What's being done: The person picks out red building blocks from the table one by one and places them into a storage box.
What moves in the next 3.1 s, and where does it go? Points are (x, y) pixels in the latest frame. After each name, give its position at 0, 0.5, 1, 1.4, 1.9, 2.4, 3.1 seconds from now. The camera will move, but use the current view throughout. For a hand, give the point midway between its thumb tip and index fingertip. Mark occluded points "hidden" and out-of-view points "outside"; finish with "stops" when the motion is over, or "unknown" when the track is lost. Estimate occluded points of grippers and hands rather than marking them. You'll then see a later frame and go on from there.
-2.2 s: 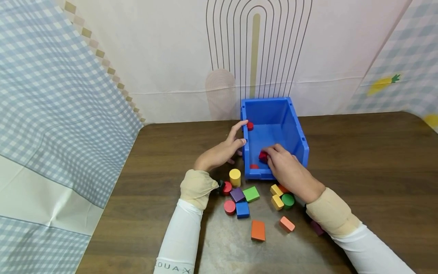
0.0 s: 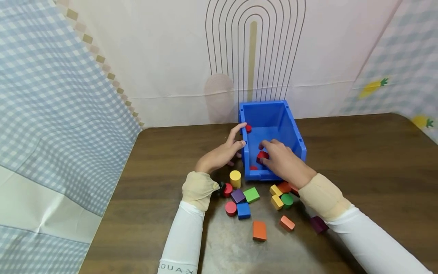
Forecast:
red cube block: (262, 158) (261, 157) (258, 148) (255, 139) (254, 135) hidden hidden
right hand: (261, 155) (260, 157) (258, 147) (255, 139) (253, 135) (252, 132) (253, 128)

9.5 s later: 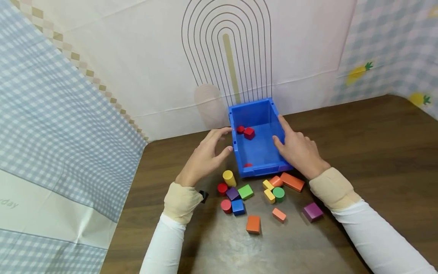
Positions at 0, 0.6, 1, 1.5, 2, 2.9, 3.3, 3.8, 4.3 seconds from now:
left hand: (234, 140) (229, 154) (226, 171) (223, 177) (224, 189) (227, 193) (226, 193) (222, 192) (219, 191)

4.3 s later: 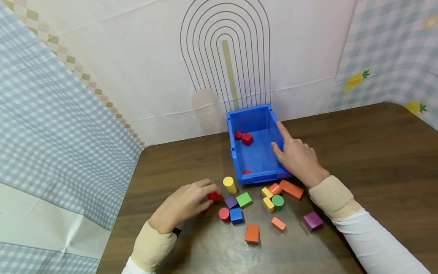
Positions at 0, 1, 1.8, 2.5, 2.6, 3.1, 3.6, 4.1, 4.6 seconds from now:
red cylinder block: (215, 196) (220, 187) (238, 176) (247, 168) (249, 168) (253, 164) (260, 162) stops
left hand: (218, 198) (224, 190) (241, 177) (251, 170) (252, 170) (257, 166) (263, 164) stops

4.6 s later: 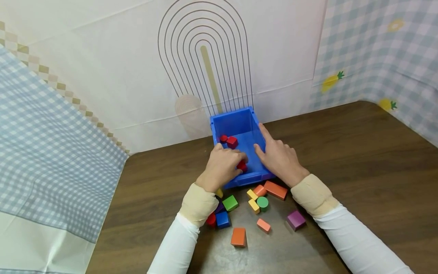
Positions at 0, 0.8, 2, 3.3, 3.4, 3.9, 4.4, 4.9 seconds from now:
left hand: (247, 165) (246, 166) (252, 163) (241, 172) (240, 174) (236, 180) (227, 181) (217, 189)

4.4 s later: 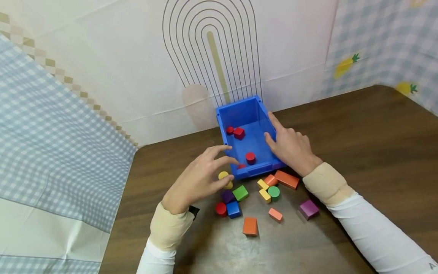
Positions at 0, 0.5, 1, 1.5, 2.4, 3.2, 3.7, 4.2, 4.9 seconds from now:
red cylinder block: (221, 209) (221, 209) (221, 209) (221, 209) (222, 207) (218, 203) (218, 201) (215, 199) (215, 195)
left hand: (237, 172) (228, 180) (225, 189) (223, 197) (223, 212) (216, 205) (217, 206) (216, 203) (218, 199)

